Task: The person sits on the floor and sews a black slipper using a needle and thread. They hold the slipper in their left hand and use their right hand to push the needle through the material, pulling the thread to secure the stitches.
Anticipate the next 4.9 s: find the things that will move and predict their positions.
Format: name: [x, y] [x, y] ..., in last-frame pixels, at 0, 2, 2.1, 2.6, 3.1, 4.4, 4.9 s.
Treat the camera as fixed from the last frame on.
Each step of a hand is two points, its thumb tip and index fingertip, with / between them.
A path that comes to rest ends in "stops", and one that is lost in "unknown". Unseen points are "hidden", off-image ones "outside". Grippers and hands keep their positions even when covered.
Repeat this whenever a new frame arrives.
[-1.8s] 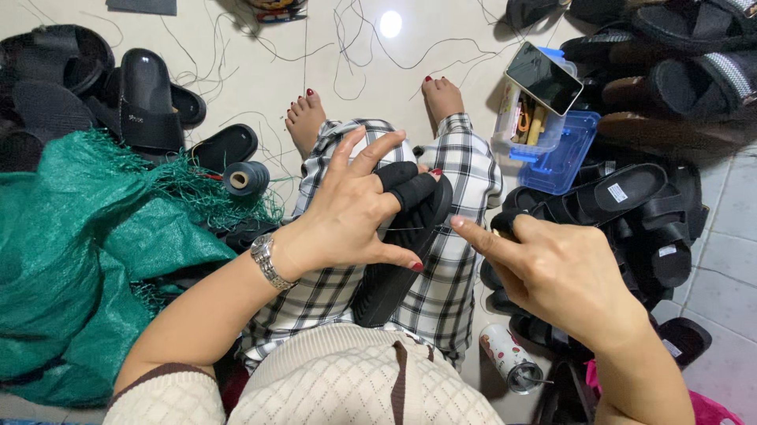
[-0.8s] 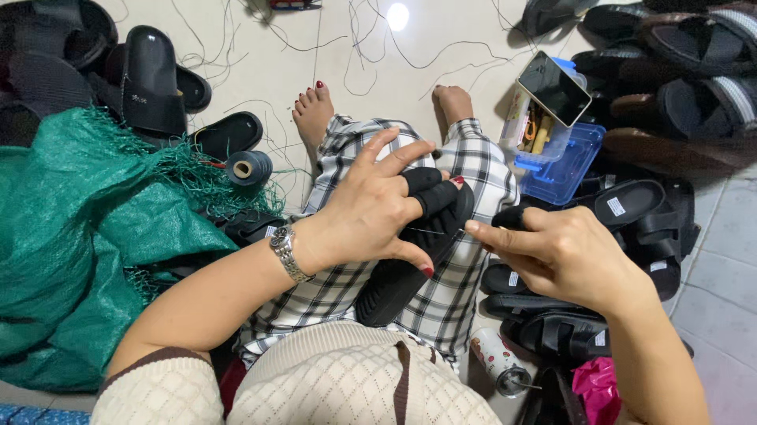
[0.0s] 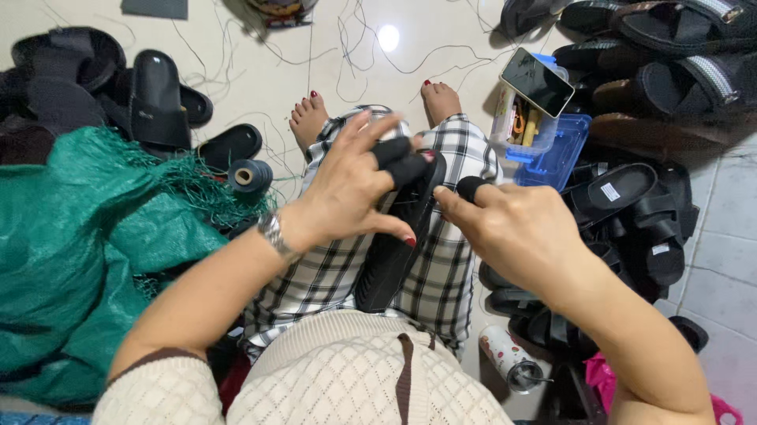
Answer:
wooden-handled sewing awl: [468, 207] [735, 227] [665, 226] [473, 223] [491, 243] hidden [487, 199]
length of dark sewing thread: hidden [411, 196] [411, 201] [416, 198] [415, 206] [417, 198] [430, 202]
left hand: [412, 245]/[411, 164] [247, 146]/[223, 162] [268, 160]/[250, 122] [392, 212]/[392, 178] [399, 212]/[406, 187] [310, 179]/[291, 172] [401, 237]/[405, 203]
right hand: [469, 218]/[441, 188] [737, 181]/[726, 177] [574, 201]/[573, 189] [461, 224]/[456, 213] [467, 238]/[465, 228] [516, 211]/[529, 173] [500, 162]/[488, 176]

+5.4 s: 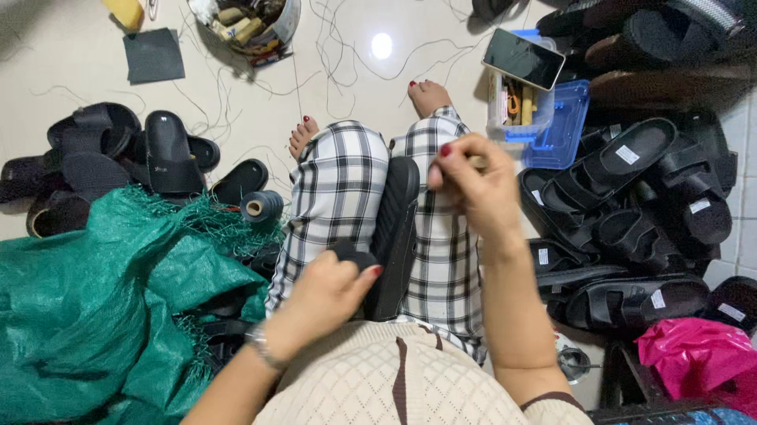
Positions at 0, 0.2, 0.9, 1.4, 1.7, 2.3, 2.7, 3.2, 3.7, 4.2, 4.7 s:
wooden-handled sewing awl: [458, 199] [457, 202] [457, 211] [448, 213] [447, 217] [428, 212] [453, 224] [487, 239] [480, 242] [473, 244] [457, 226]
length of dark sewing thread: [410, 208] [394, 207] hidden hidden hidden [390, 205] [397, 204] [388, 206] [389, 202] [401, 206] [408, 232]
left hand: [366, 275]/[345, 286] [236, 203]/[228, 224] [400, 247]/[392, 165] [399, 248]/[383, 173] [396, 257]/[384, 163] [377, 219]/[378, 205] [407, 233]/[370, 226] [385, 230]/[369, 196] [302, 206]/[307, 196] [376, 258]/[349, 261] [387, 253]/[353, 268]
right hand: [445, 151]/[449, 147] [484, 201]/[470, 175] [462, 234]/[419, 202] [438, 227]/[415, 200] [424, 235]/[426, 174] [423, 213]/[420, 204] [488, 238]/[461, 219] [442, 251]/[447, 257] [499, 202]/[496, 182] [438, 230]/[431, 226] [438, 213]/[427, 221]

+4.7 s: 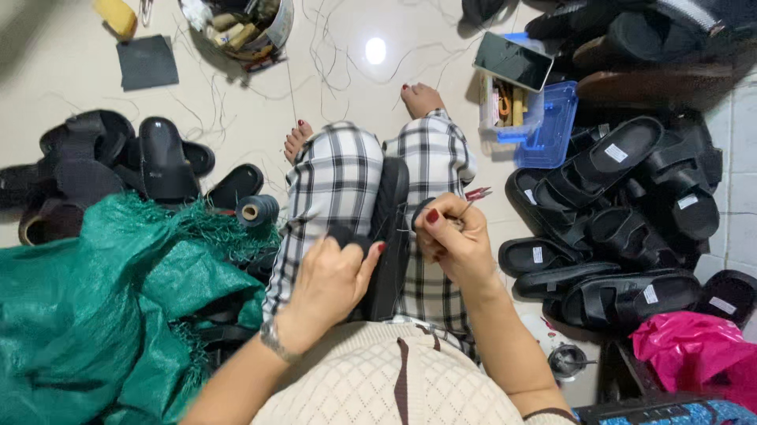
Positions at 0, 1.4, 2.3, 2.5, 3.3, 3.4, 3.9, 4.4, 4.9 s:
wooden-handled sewing awl: [450, 224] hidden hidden hidden hidden hidden hidden hidden [511, 296]
red-handled thread snips: [477, 194] [474, 195] [434, 217] [423, 210] [420, 205] [420, 203] [412, 204] [456, 175] [488, 153]
length of dark sewing thread: [402, 231] [409, 199] [408, 219] [403, 219] [397, 214] [381, 200] [384, 202] hidden hidden
left hand: [382, 253]/[349, 269] [359, 164]/[334, 130] [451, 282]/[437, 290] [459, 283]/[455, 279] [459, 292]/[451, 290] [446, 294]/[443, 289] [356, 214]/[357, 208] [360, 218]/[360, 195] [359, 277]/[342, 258]
right hand: [430, 213]/[421, 221] [468, 201]/[483, 193] [435, 220]/[437, 196] [424, 216]/[423, 195] [422, 208]/[415, 195] [421, 208]/[414, 195] [410, 208]/[406, 194] [394, 195]/[405, 212] [486, 171]/[494, 160]

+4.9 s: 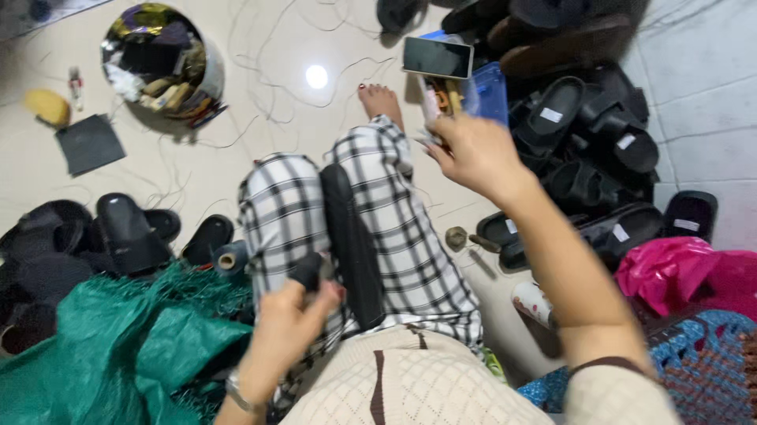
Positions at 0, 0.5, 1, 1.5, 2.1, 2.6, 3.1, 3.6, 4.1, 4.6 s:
black slipper with stitched sole: [351, 246] [304, 265] [327, 233] [311, 206] [320, 179] stops
wooden-handled sewing awl: [483, 264] hidden hidden hidden [355, 225] [365, 237] [375, 249] stops
left hand: [333, 289]/[314, 275] [282, 324]/[271, 304] [348, 321]/[308, 310] [323, 272]/[305, 279] [349, 259]/[323, 242] [349, 285]/[321, 232] [349, 275]/[318, 224] [353, 274]/[321, 234] [356, 273]/[324, 248] [358, 267]/[330, 260]
right hand: [426, 156]/[431, 143] [466, 226]/[464, 214] [459, 243]/[454, 230] [372, 247]/[360, 220] [353, 239]/[348, 197] [391, 267]/[363, 254] [389, 260]/[358, 254] [392, 257]/[359, 251] [398, 259]/[362, 251] [405, 262]/[365, 251]

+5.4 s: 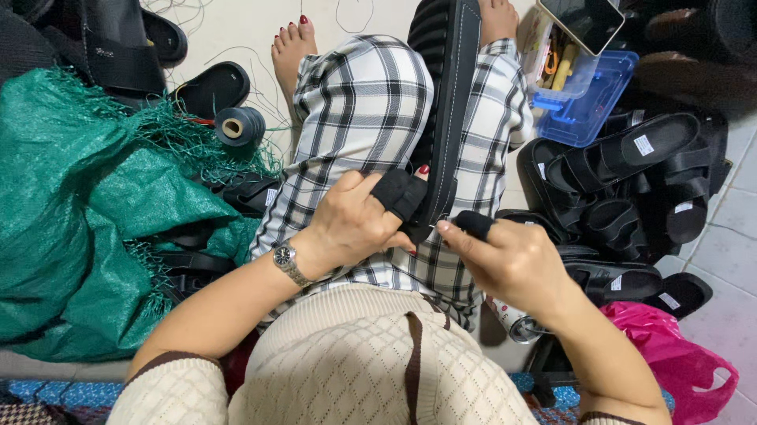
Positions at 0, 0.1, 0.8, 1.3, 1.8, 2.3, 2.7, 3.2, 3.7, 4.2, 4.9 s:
wooden-handled sewing awl: [471, 238] [468, 234] [501, 267] [501, 267] [501, 267] [460, 237] [468, 244] [468, 244] [501, 281] [516, 283] outside
length of dark sewing thread: hidden hidden [407, 316] [395, 274] [385, 314] [406, 220] [408, 214] [407, 220] [437, 246] [444, 239] [414, 220]
left hand: [424, 245]/[390, 213] [422, 244]/[390, 211] [367, 359]/[389, 316] [323, 346]/[355, 208] [333, 385]/[349, 379] [394, 242]/[396, 224] [400, 229]/[399, 213] [403, 235]/[400, 227] [433, 264]/[389, 231] [439, 251]/[390, 240] [361, 226]/[342, 224]
right hand: [471, 241]/[444, 231] [468, 245]/[442, 233] [424, 328]/[409, 321] [408, 277]/[416, 245] [423, 304]/[398, 297] [450, 236]/[441, 222] [465, 245]/[451, 229] [461, 244]/[443, 227] [467, 278]/[464, 255] [502, 282]/[499, 278] outside

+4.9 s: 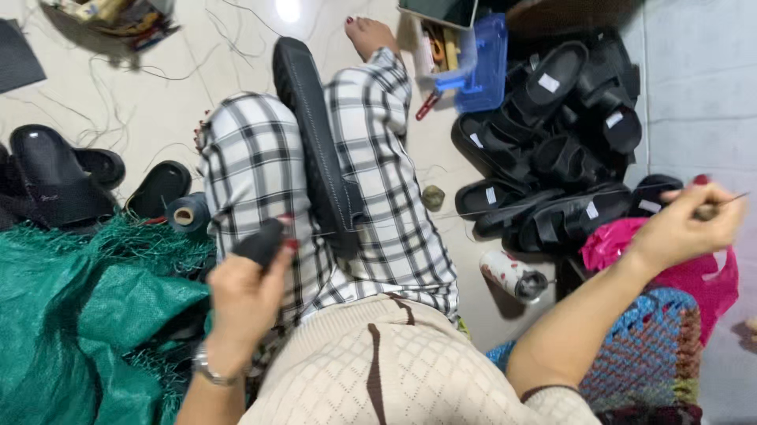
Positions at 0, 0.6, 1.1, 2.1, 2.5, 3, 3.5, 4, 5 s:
wooden-handled sewing awl: [707, 210] [384, 218] [378, 208] [364, 230] [358, 240] [349, 236] [340, 235] [411, 244] hidden
length of dark sewing thread: [343, 233] [327, 235] [328, 234] [330, 232] [329, 236] [318, 244] [323, 235] [367, 238] [333, 230]
left hand: [291, 256]/[274, 261] [310, 275]/[220, 171] [350, 263]/[315, 175] [345, 258]/[315, 204] [319, 266]/[330, 250] [184, 258]/[179, 261] [318, 260]/[320, 242] [346, 260]/[321, 265] [264, 268]/[258, 270]
right hand: [699, 182]/[687, 192] [395, 233]/[362, 220] [399, 230]/[359, 218] [381, 232]/[362, 221] [373, 239]/[367, 231] [367, 235]/[359, 228] [364, 237]/[356, 230] [437, 266]/[386, 238] [451, 210]/[444, 210]

